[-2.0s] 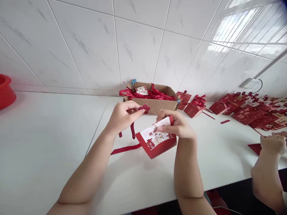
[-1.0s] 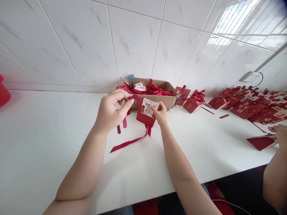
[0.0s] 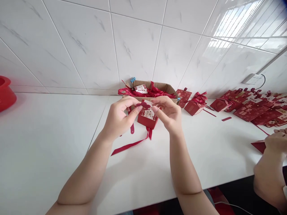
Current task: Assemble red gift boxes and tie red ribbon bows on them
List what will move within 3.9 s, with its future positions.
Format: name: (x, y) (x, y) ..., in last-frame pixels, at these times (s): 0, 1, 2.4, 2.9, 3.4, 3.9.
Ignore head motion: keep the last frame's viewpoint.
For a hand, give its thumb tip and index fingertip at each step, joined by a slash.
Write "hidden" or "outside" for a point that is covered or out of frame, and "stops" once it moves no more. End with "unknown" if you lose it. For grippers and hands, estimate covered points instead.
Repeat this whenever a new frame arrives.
red handle strap with flower-shaped end: (135, 109) (135, 116) (147, 106) (148, 104) (142, 107) (147, 118)
left hand: (142, 107)/(143, 108) (147, 110)/(148, 114) (143, 111)/(143, 116) (144, 110)/(146, 114) (142, 109)/(143, 114) (149, 114)/(148, 121)
right hand: (153, 108)/(153, 104) (151, 113)/(148, 111) (150, 108)/(148, 111) (151, 107)/(151, 109) (149, 111)/(144, 113) (150, 119)/(150, 118)

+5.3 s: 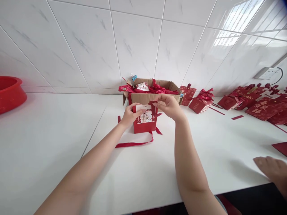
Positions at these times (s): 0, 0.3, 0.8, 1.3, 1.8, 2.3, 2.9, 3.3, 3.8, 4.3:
red gift box with white picture card: (145, 118) (146, 120) (144, 121) (144, 121) (144, 122) (144, 122) (141, 123) (132, 122) (132, 126) (130, 128)
red handle strap with flower-shaped end: (153, 107) (153, 114) (152, 113) (151, 113) (144, 117) (141, 113) (132, 102) (121, 107) (126, 122) (118, 111)
left hand: (146, 111)/(142, 108) (146, 112)/(140, 111) (145, 113)/(139, 112) (147, 114)/(140, 112) (144, 108)/(140, 108) (138, 120)/(138, 111) (127, 91)/(123, 93) (125, 94)/(125, 96) (123, 127)/(133, 120) (128, 109)/(125, 116)
right hand: (153, 104)/(154, 104) (151, 110)/(151, 110) (149, 109)/(148, 109) (147, 108)/(148, 103) (147, 109)/(147, 105) (147, 110)/(148, 105) (143, 111)/(145, 107) (138, 114)/(141, 111) (138, 117)/(142, 116) (137, 119)/(140, 120)

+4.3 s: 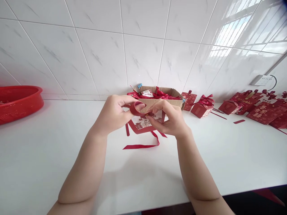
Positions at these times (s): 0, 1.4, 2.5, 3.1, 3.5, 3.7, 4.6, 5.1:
red gift box with white picture card: (146, 122) (151, 118) (148, 120) (154, 116) (155, 116) (154, 117) (154, 119) (152, 123)
red handle strap with flower-shaped end: (136, 109) (144, 104) (145, 103) (145, 114) (145, 113) (145, 113) (146, 109) (148, 101)
left hand: (144, 107)/(142, 113) (147, 107)/(155, 101) (146, 106)/(152, 102) (147, 112)/(151, 110) (146, 112)/(152, 112) (146, 112)/(152, 113) (150, 108)/(153, 110) (153, 107)/(154, 103)
right hand: (150, 116)/(154, 116) (155, 107)/(157, 107) (153, 107)/(158, 101) (155, 112)/(151, 107) (155, 113)/(154, 105) (155, 114)/(155, 111) (154, 112)/(152, 110) (153, 107)/(150, 104)

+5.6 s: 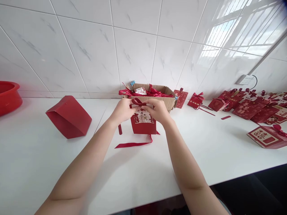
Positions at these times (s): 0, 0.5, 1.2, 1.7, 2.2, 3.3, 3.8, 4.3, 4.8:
red gift box with white picture card: (144, 120) (143, 124) (141, 124) (140, 124) (143, 123) (142, 120) (184, 118) (187, 119) (187, 114)
red handle strap with flower-shaped end: (137, 102) (139, 103) (140, 105) (142, 106) (144, 106) (148, 103) (190, 103) (195, 104) (193, 101)
plain red gift box: (70, 117) (70, 117) (70, 117) (70, 117) (70, 117) (70, 117) (70, 117) (73, 119) (142, 155)
left hand: (146, 107)/(144, 105) (146, 110)/(145, 107) (142, 107)/(141, 106) (145, 106)/(141, 106) (146, 107)/(142, 106) (142, 115)/(140, 108) (82, 112)/(43, 93) (79, 118)/(61, 112) (136, 150)/(128, 132)
right hand: (143, 106)/(141, 106) (142, 108)/(144, 108) (141, 109)/(142, 110) (142, 113)/(141, 113) (143, 112)/(140, 110) (145, 107)/(145, 106) (188, 105)/(190, 105) (181, 119)/(191, 122) (152, 144)/(151, 129)

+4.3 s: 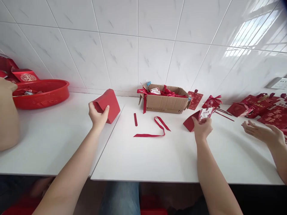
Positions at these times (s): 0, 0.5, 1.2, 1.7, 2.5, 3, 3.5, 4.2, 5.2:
plain red gift box: (108, 106) (155, 136) (154, 142) (155, 136) (156, 138) (161, 141) (175, 131) (180, 130) (172, 127)
left hand: (109, 107)/(98, 102) (150, 134)/(145, 120) (138, 127)/(142, 124) (148, 131)/(149, 125) (151, 128)/(150, 128) (144, 133)/(148, 127) (134, 124)/(131, 125) unknown
right hand: (193, 117)/(202, 121) (163, 130)/(163, 120) (161, 138)/(163, 134) (163, 132)/(168, 121) (162, 131)/(164, 128) (167, 128)/(170, 129) (183, 118)/(179, 118) (186, 116)/(182, 117) (168, 111)/(166, 106)

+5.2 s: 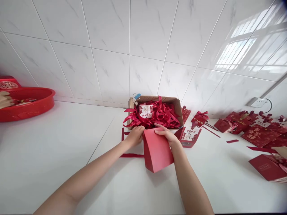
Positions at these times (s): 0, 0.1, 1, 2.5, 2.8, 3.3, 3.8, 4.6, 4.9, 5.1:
plain red gift box: (158, 150) (155, 151) hidden (151, 150) (150, 143) (156, 142) (155, 133) (149, 131) stops
red handle strap with flower-shaped end: hidden hidden hidden (155, 94) (140, 99) (114, 119) (144, 114) (157, 164) (160, 164) (160, 164)
left hand: (143, 134)/(146, 133) (142, 136)/(146, 134) (150, 109)/(154, 109) (151, 99)/(146, 96) (137, 104)/(134, 100) (111, 119)/(115, 114) (137, 133)/(137, 129) (144, 144)/(140, 149) (143, 141)/(138, 142) (145, 138)/(138, 143)

